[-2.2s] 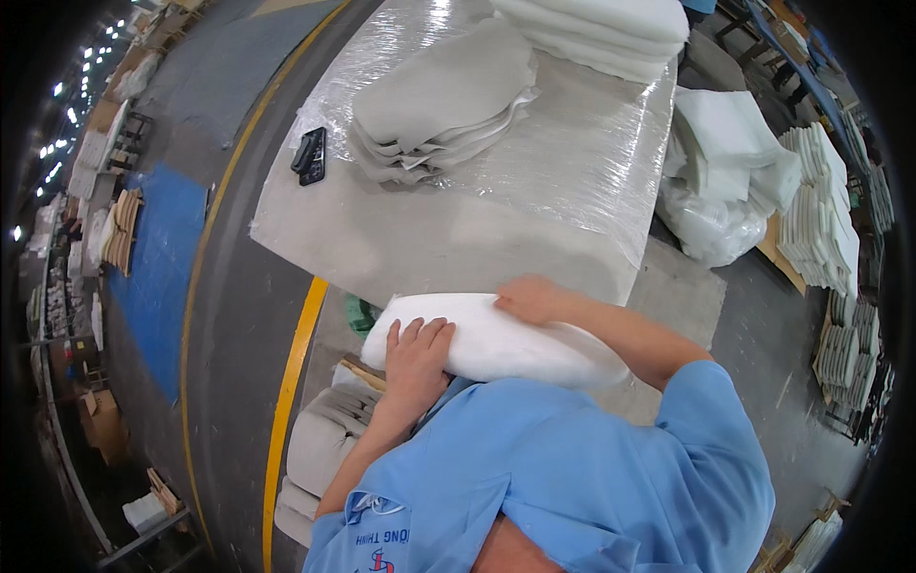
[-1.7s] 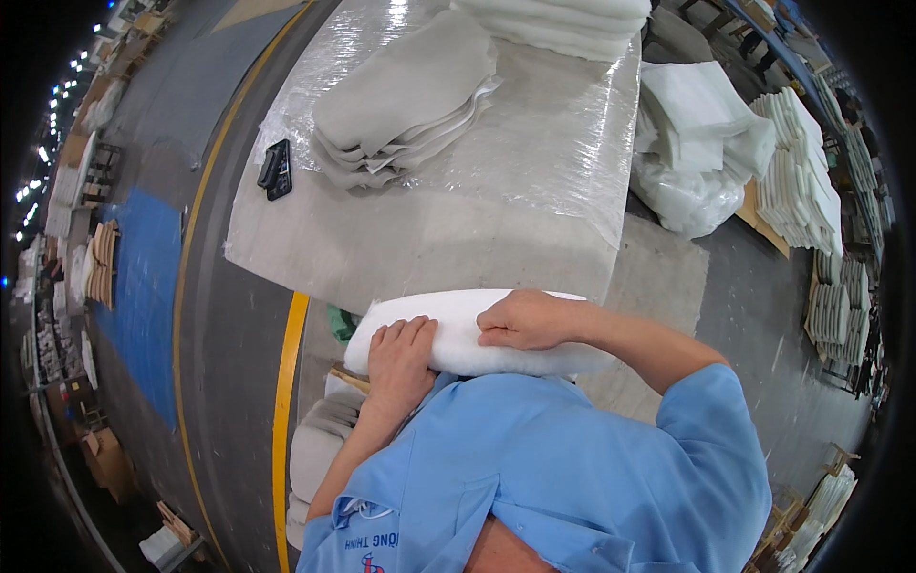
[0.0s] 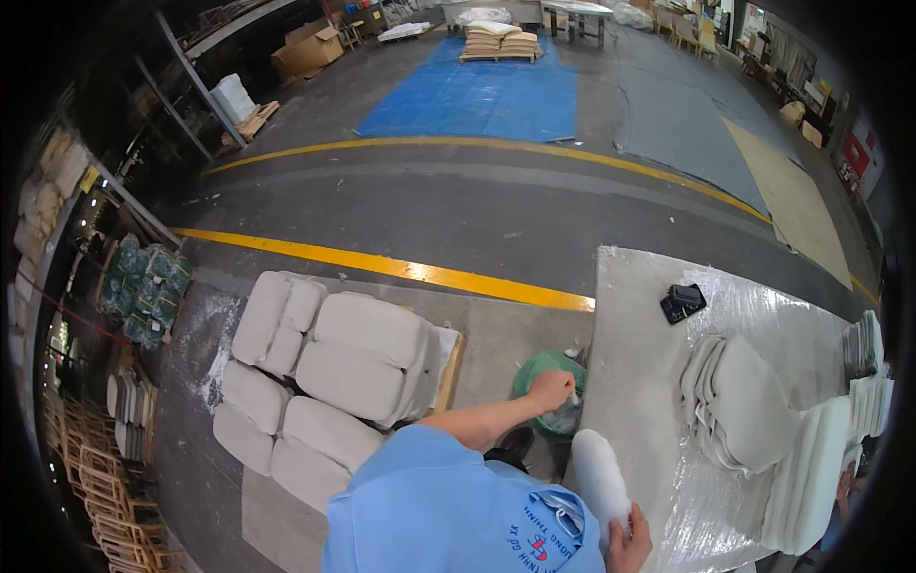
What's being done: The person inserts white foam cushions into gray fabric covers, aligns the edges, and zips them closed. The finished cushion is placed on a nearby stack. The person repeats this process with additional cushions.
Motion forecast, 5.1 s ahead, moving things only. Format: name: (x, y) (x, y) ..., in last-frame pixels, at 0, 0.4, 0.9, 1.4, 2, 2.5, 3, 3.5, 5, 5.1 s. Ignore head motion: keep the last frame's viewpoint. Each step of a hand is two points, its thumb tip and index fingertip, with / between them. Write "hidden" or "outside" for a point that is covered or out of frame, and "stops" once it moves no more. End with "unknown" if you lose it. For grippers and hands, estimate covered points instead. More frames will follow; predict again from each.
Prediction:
white foam cushion: (604, 494) (608, 500) (608, 522) (603, 520) (591, 527) (592, 521) (599, 518) (616, 454) stops
gray fabric cushion cover: (754, 401) (754, 401) (754, 401) (753, 398) (747, 429) (731, 461) (732, 505) (691, 555) outside outside
left hand: (574, 383)/(573, 384) (564, 422)/(567, 418) (604, 492)/(620, 491) (595, 501)/(613, 505) (580, 515)/(611, 517) (596, 501)/(620, 512) (606, 508)/(637, 514) (701, 557)/(729, 529) (688, 529)/(697, 538) (677, 532)/(687, 540)
right hand: (611, 521)/(630, 503) (609, 522)/(628, 508) (663, 481)/(668, 469) (721, 405)/(726, 388) (743, 423)/(726, 448) (743, 478)/(717, 490) (771, 523)/(766, 510) (761, 536)/(768, 528) outside outside

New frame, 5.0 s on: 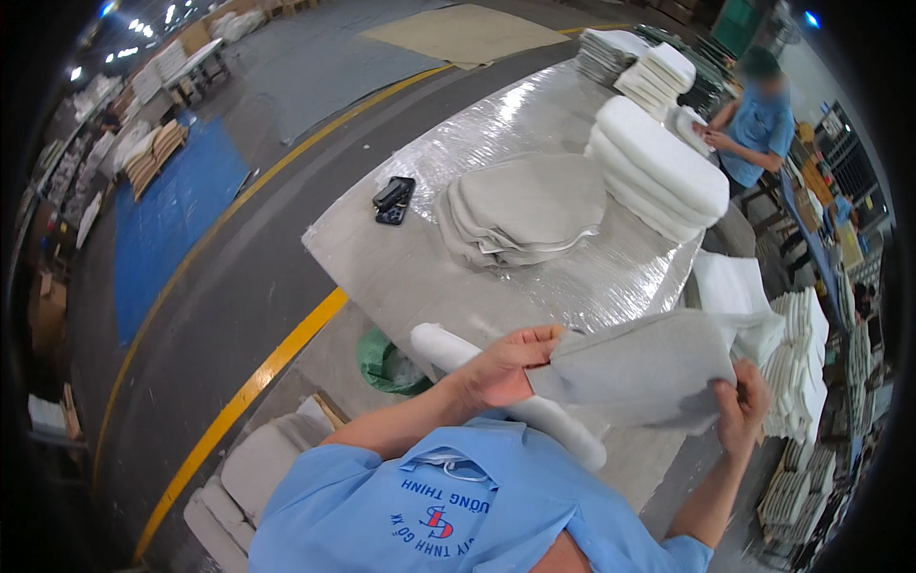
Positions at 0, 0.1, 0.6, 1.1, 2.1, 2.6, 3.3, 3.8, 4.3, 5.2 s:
white foam cushion: (527, 404) (527, 404) (527, 404) (527, 404) (427, 322) (497, 367) (592, 424) hidden hidden hidden
gray fabric cushion cover: (637, 370) (632, 380) (594, 385) (594, 403) (521, 366) (496, 353) (509, 364) (521, 351) (527, 359) (542, 402)
left hand: (554, 345)/(577, 338) (551, 356)/(573, 348) (530, 336)/(540, 339) (510, 326)/(511, 323) (432, 328)/(443, 332) (426, 326)/(433, 324) (429, 350)/(441, 337) (428, 343)/(440, 330) (428, 339)/(437, 326) (531, 323)/(537, 325)
right hand: (714, 381)/(724, 381) (711, 396)/(727, 392) (551, 274)/(537, 289) (509, 354)/(518, 364) (447, 320)/(452, 324) (438, 320)/(440, 321) (584, 428)/(586, 391) (614, 382)/(622, 380) (619, 407)/(627, 398) (588, 471)/(596, 455)

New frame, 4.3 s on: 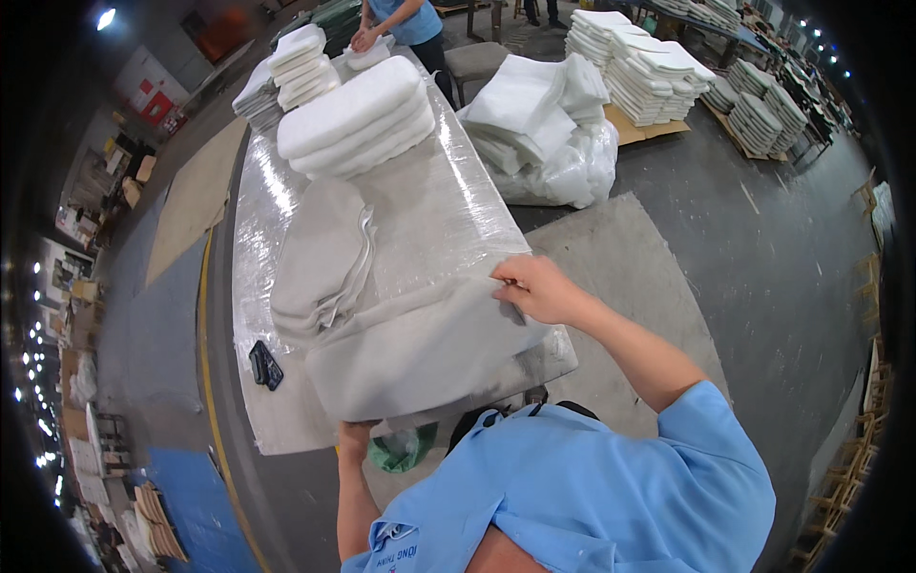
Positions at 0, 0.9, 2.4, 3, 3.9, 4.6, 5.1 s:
white foam cushion: hidden hidden (553, 343) (561, 346) (559, 363) (547, 351) (559, 346)
gray fabric cushion cover: (422, 351) (447, 370) (473, 382) (487, 393) (505, 383) (451, 374) (456, 372)
left hand: (377, 415)/(371, 401) (397, 328)/(404, 322) (514, 358)/(513, 351) (520, 365)/(523, 359) (517, 338)/(508, 346) (500, 355)/(501, 346) (532, 355)/(529, 351)
right hand: (497, 298)/(493, 285) (550, 355)/(535, 342) (526, 379)/(513, 372) (509, 381)/(500, 372) (497, 393)/(499, 387) (510, 383)/(514, 384) (517, 377)/(529, 373)

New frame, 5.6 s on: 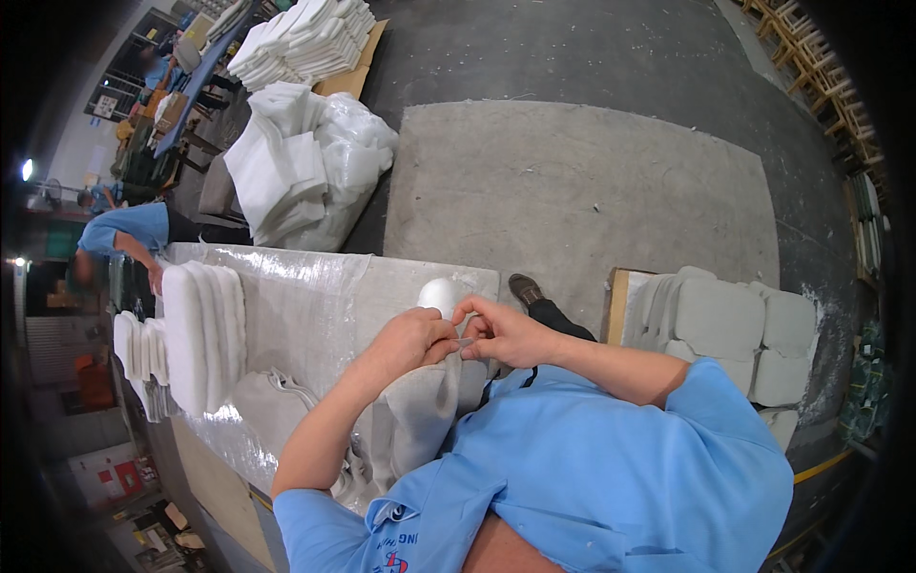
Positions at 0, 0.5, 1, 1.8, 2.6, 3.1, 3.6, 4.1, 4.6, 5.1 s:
white foam cushion: (439, 301) (437, 301) (441, 299) (430, 281) (455, 242) (452, 253) (449, 262) (446, 272) (454, 413) (439, 425)
gray fabric cushion cover: (415, 415) (414, 414) (416, 405) (432, 346) (441, 311) (458, 315) (489, 310) (475, 347) (458, 331) (447, 342)
left hand: (453, 352)/(452, 341) (453, 346)/(445, 343) (450, 336)/(450, 323) (431, 288)/(432, 289) (453, 234)/(456, 247) (464, 233)/(460, 243) (479, 237)/(477, 246) (422, 379)/(446, 386) (446, 432)/(449, 431) (450, 360)/(444, 350)
right hand: (460, 354)/(455, 330) (460, 358)/(472, 373) (461, 345)/(469, 339) (444, 292)/(447, 300) (468, 246)/(473, 263) (472, 231)/(466, 254) (474, 237)/(467, 259) (454, 230)/(451, 262) (405, 275)/(410, 268) (420, 358)/(432, 342)

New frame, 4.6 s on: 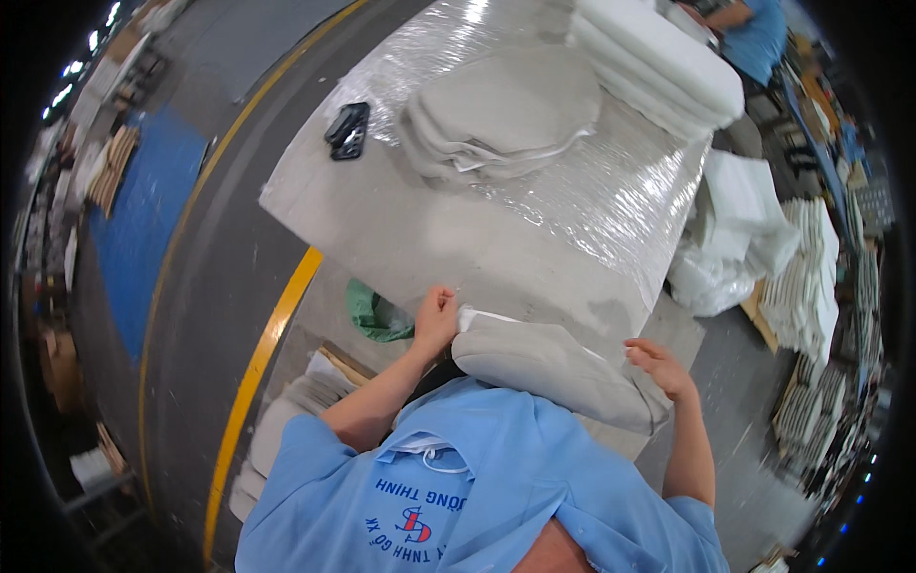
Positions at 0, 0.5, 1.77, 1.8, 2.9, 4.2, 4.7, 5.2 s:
white foam cushion: (475, 317) (469, 296) (631, 361) (633, 360) (629, 367) hidden (641, 372) (629, 369)
gray fabric cushion cover: (558, 370) (552, 353) (567, 412) (571, 410) (589, 421) (578, 374) (589, 404) (570, 391)
left hand: (457, 299)/(454, 298) (541, 357)/(547, 346) (608, 373)/(594, 372) (613, 375)/(599, 373) (620, 385)/(613, 371) (629, 348)/(608, 346) (628, 355)/(607, 356) (632, 349)/(613, 349)
right hand: (629, 351)/(625, 346) (552, 320)/(552, 326) (624, 404)/(612, 389) (624, 403)/(613, 388) (633, 374)/(630, 374) (649, 389)/(636, 365) (637, 398)/(624, 380) (616, 385)/(606, 371)

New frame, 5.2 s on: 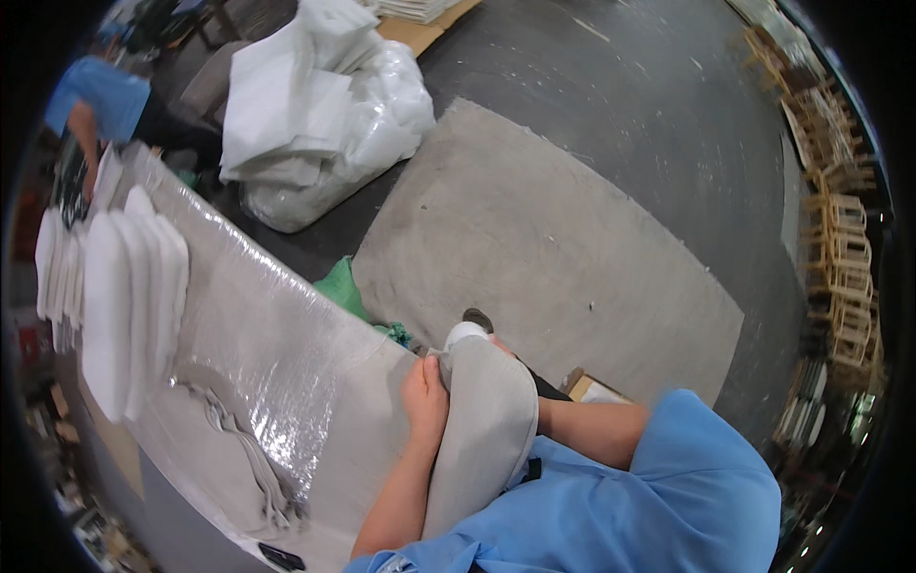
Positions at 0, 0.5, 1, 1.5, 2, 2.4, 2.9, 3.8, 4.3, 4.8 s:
white foam cushion: (465, 332) (460, 341) (464, 344) (468, 348) (480, 352) (483, 335) hidden hidden hidden hidden
gray fabric cushion cover: (481, 437) (466, 443) (472, 441) (500, 439) (514, 445) (512, 428) (516, 424) (507, 438) (490, 427) (485, 429)
left hand: (432, 356)/(435, 374) (430, 362)/(436, 380) (438, 353)/(437, 369) (467, 366)/(461, 368) (489, 367)/(480, 374) (478, 341)/(471, 357) (477, 336)/(472, 355) (470, 353)/(461, 358) (482, 381)/(486, 361) (474, 374)/(480, 362)
right hand: (488, 341)/(469, 353) (477, 351)/(474, 346) (471, 371)/(475, 357) (483, 345)/(478, 343) (491, 359)/(495, 359) (486, 332)/(496, 339) (483, 333)/(493, 340) (477, 366)/(478, 370) (528, 302)/(498, 305) (511, 309)/(478, 329)

